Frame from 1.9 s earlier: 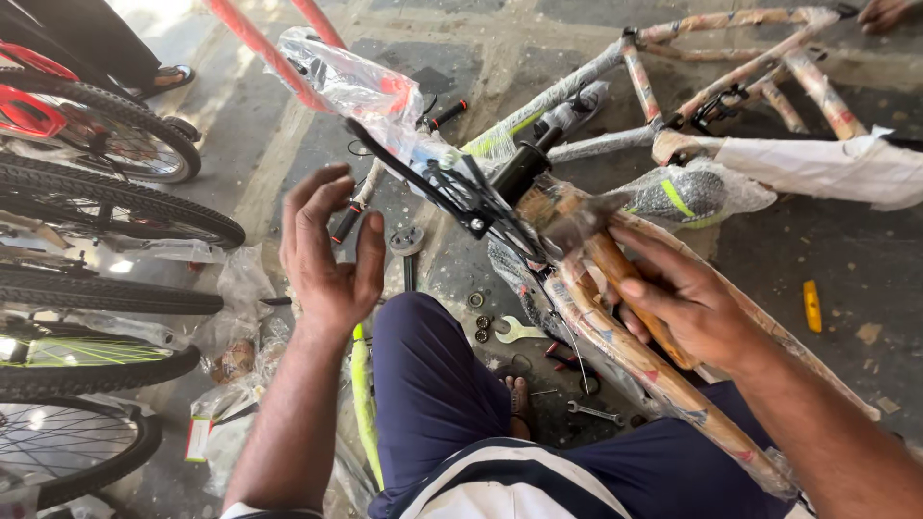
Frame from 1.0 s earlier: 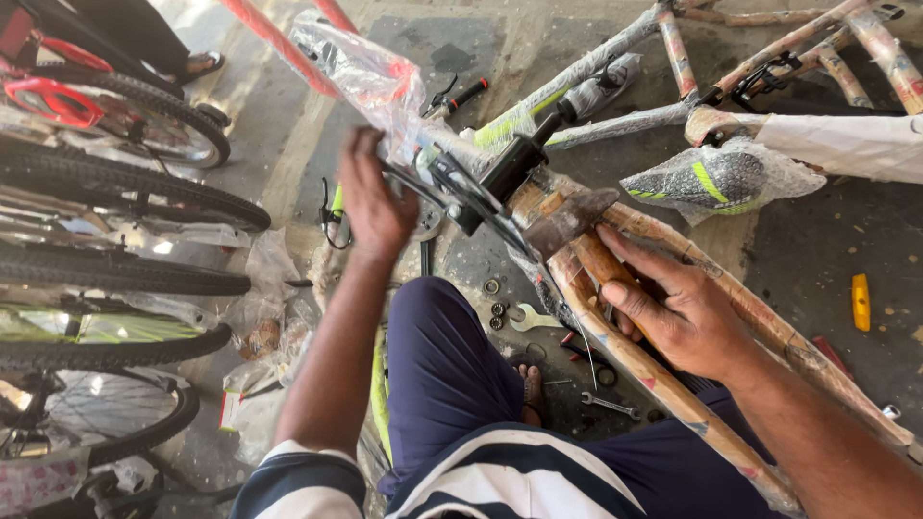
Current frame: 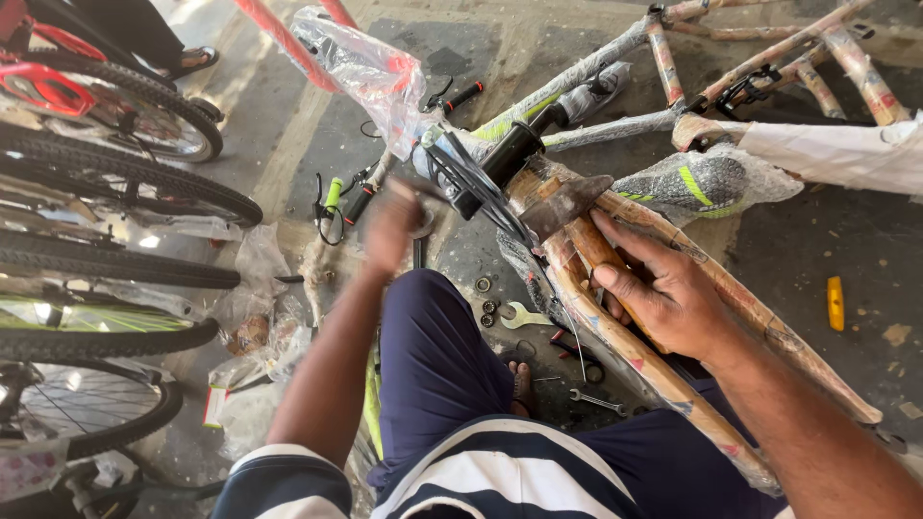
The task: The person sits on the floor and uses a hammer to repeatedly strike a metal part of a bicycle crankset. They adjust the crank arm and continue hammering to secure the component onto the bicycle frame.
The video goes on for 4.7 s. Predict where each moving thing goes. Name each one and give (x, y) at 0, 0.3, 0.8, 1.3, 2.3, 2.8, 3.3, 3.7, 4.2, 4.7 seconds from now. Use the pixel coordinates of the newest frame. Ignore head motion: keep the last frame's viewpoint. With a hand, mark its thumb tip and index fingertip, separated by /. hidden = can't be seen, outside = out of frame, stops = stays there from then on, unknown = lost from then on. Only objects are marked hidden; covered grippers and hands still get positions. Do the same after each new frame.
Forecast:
wooden-handled hammer: (591, 248) (592, 246) (608, 252) (735, 187) (802, 185) (619, 238) (597, 252) stops
black bicycle crankset with crank arm: (467, 190) (484, 203) (469, 191) (474, 191) (472, 186) (466, 186) (460, 189) (461, 190) (474, 186) (484, 207)
left hand: (417, 210)/(431, 187) (456, 316)/(522, 310) (409, 87)/(408, 92) (356, 72)/(366, 65) (355, 62)/(355, 60) (357, 69)/(365, 69) (352, 103)/(352, 74) (335, 99)/(352, 78) (413, 154)/(419, 150) (499, 316)/(525, 345)
right hand: (600, 277)/(593, 220) (602, 272)/(597, 216) (610, 276)/(592, 208) (722, 195)/(710, 154) (864, 130)/(828, 133) (626, 258)/(614, 198) (607, 273)/(592, 231) stops

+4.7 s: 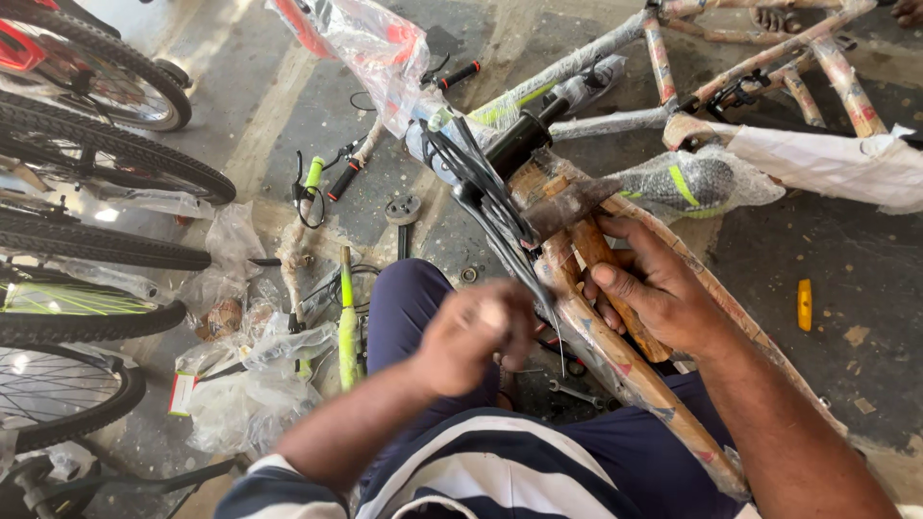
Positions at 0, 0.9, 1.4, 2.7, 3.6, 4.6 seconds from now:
wooden-handled hammer: (594, 251) (601, 244) (605, 246) (731, 180) (604, 246) (604, 243)
black bicycle crankset with crank arm: (482, 199) (484, 189) (474, 177) (465, 175) (468, 170) (485, 183)
left hand: (495, 316)/(518, 344) (467, 305)/(528, 300) (385, 56)/(398, 62) (316, 42)/(352, 68) (345, 61)/(367, 34) (502, 253)/(520, 262)
right hand: (603, 272)/(590, 230) (606, 262)/(594, 221) (618, 264)/(603, 216) (723, 197)/(736, 154) (617, 268)/(605, 222) (617, 260)/(605, 211)

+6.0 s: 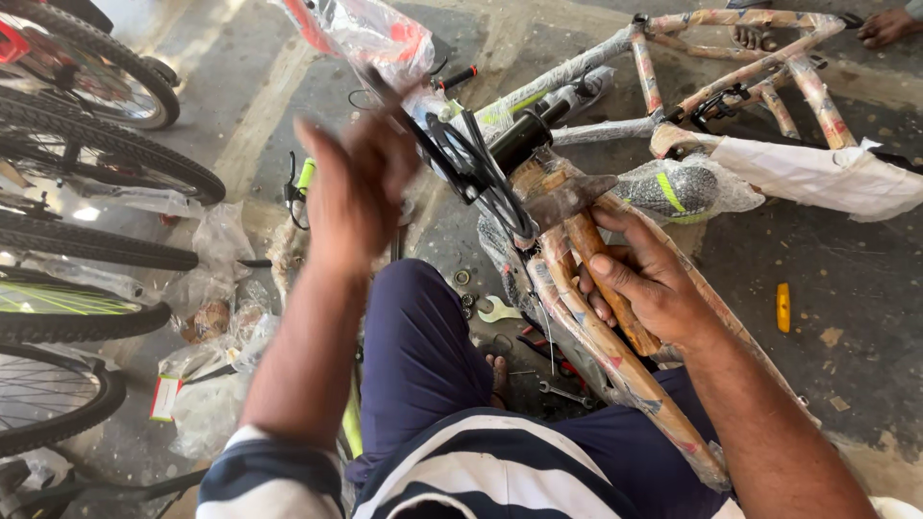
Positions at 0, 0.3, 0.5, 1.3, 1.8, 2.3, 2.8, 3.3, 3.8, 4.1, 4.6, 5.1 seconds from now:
wooden-handled hammer: (591, 248) (589, 248) (594, 245) (608, 237) (759, 183) (705, 193) (588, 249) stops
black bicycle crankset with crank arm: (469, 169) (474, 177) (483, 183) (479, 162) (475, 173) (464, 179) (461, 172) (461, 169) (472, 172) (478, 186) (461, 169) (474, 173)
left hand: (332, 147)/(405, 157) (468, 246)/(471, 246) (475, 304)/(524, 300) (372, 13)/(403, 15) (360, 27)/(369, 18) (365, 27)/(372, 17) (375, 63)/(391, 51) (349, 48)/(369, 34) (424, 172)/(440, 179) (510, 298)/(530, 310) (357, 122)/(402, 135) (375, 206)/(438, 209)
right hand: (601, 264)/(591, 219) (599, 261)/(589, 214) (603, 261)/(594, 216) (632, 257)/(624, 201) (807, 150)/(790, 139) (696, 217)/(704, 171) (606, 269)/(593, 214) stops

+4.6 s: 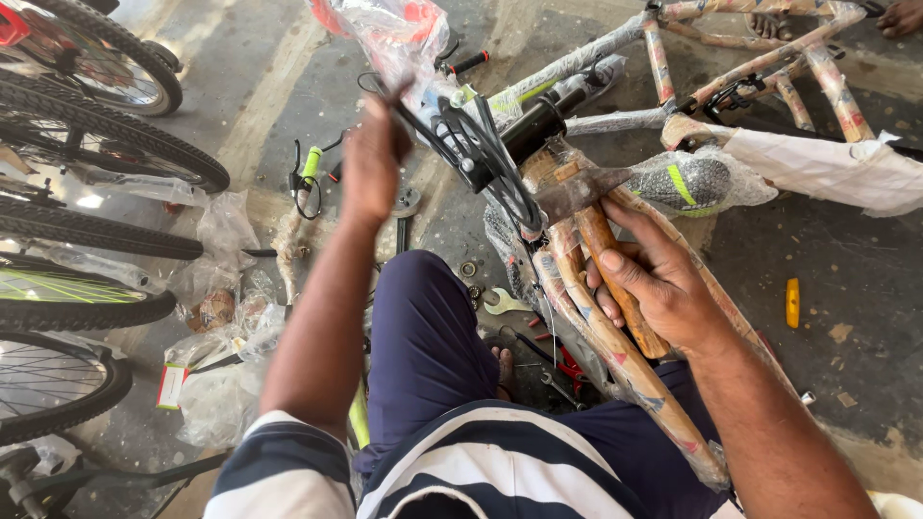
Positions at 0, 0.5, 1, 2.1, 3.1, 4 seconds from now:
wooden-handled hammer: (600, 241) (605, 243) (605, 240) (802, 182) (613, 231) (600, 235)
black bicycle crankset with crank arm: (473, 156) (491, 159) (496, 176) (487, 141) (484, 141) (483, 155)
left hand: (370, 104)/(414, 119) (390, 191)/(451, 196) (512, 284)/(531, 280) outside/(411, 25) (390, 21)/(402, 6) (397, 117)/(432, 117)
right hand: (611, 259)/(600, 203) (614, 260)/(604, 204) (616, 258)/(607, 200) (817, 155)/(798, 162) (628, 252)/(622, 191) (615, 257)/(607, 199)

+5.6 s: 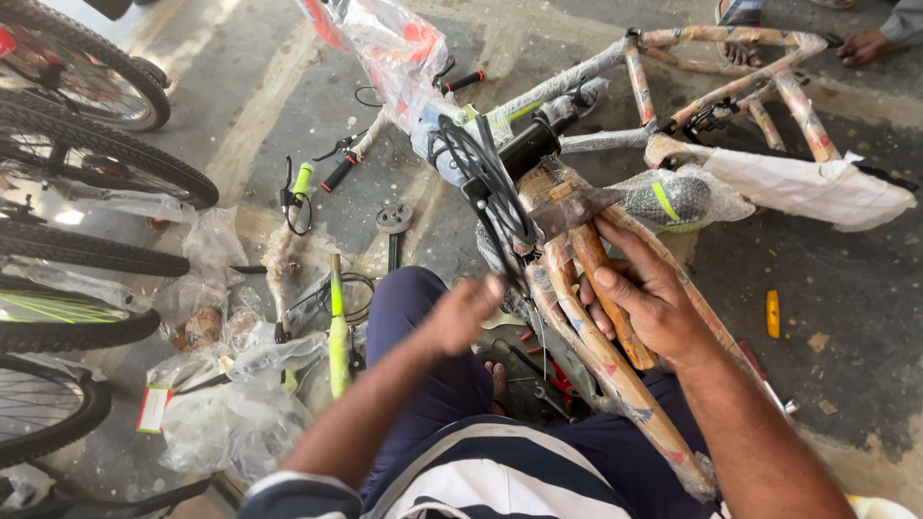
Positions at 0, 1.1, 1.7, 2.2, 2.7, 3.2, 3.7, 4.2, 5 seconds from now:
wooden-handled hammer: (591, 255) (770, 228) (711, 224) (588, 260) (587, 262) (586, 253) (583, 260) (588, 259) (596, 257)
black bicycle crankset with crank arm: (483, 190) (483, 185) (486, 184) (476, 175) (463, 176) (479, 182) (460, 175) (481, 183) (492, 178)
left hand: (493, 276)/(506, 276) (392, 39)/(385, 30) (386, 30)/(376, 29) (411, 85)/(419, 60) (361, 84)/(388, 63) (487, 273)/(513, 272) (323, 126)/(398, 102) (363, 242)/(458, 268) (445, 197)/(468, 199)
right hand: (602, 274)/(594, 218) (798, 198)/(788, 193) (696, 230)/(712, 201) (606, 283)/(597, 228) (599, 282)/(590, 228) (597, 273)/(589, 218) (595, 277)/(585, 222) (602, 276)/(593, 223) (609, 277)/(601, 224)

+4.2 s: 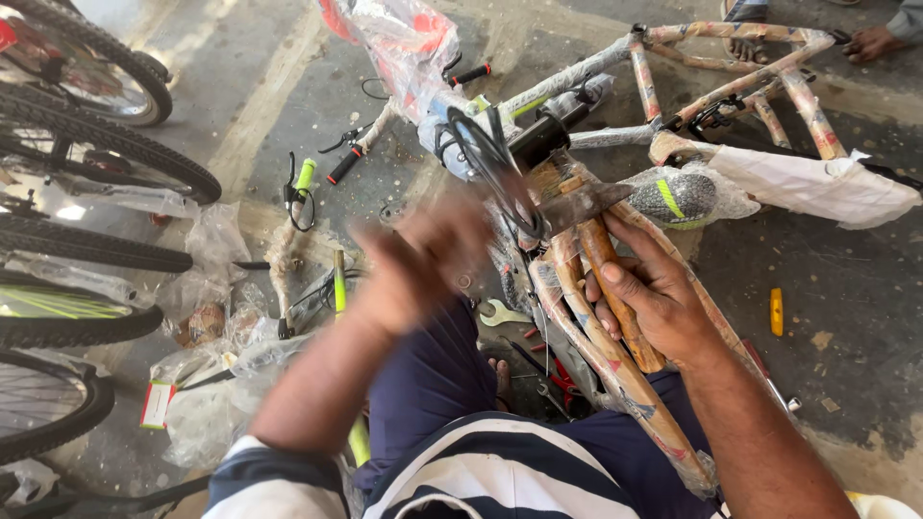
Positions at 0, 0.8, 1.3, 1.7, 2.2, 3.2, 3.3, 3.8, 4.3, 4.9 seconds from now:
wooden-handled hammer: (597, 254) (605, 252) (667, 249) (735, 206) (729, 215) (600, 253) (601, 248) (603, 250) (603, 253) (606, 245)
black bicycle crankset with crank arm: (490, 173) (504, 167) (508, 172) (509, 169) (497, 174) (478, 161) (481, 159) (500, 178) (494, 172) (496, 162)
left hand: (368, 230)/(464, 259) (455, 187)/(477, 189) (440, 16)/outside (442, 20)/outside (427, 25)/(412, 12) (366, 70)/(412, 66) (384, 108)/(427, 108) (475, 296)/(532, 315) (484, 244)/(484, 246) (432, 157)/(436, 123)
right hand: (611, 271)/(603, 216) (618, 272)/(611, 217) (690, 259)/(682, 207) (801, 202)/(786, 204) (716, 222)/(737, 182) (614, 273)/(607, 216) stops

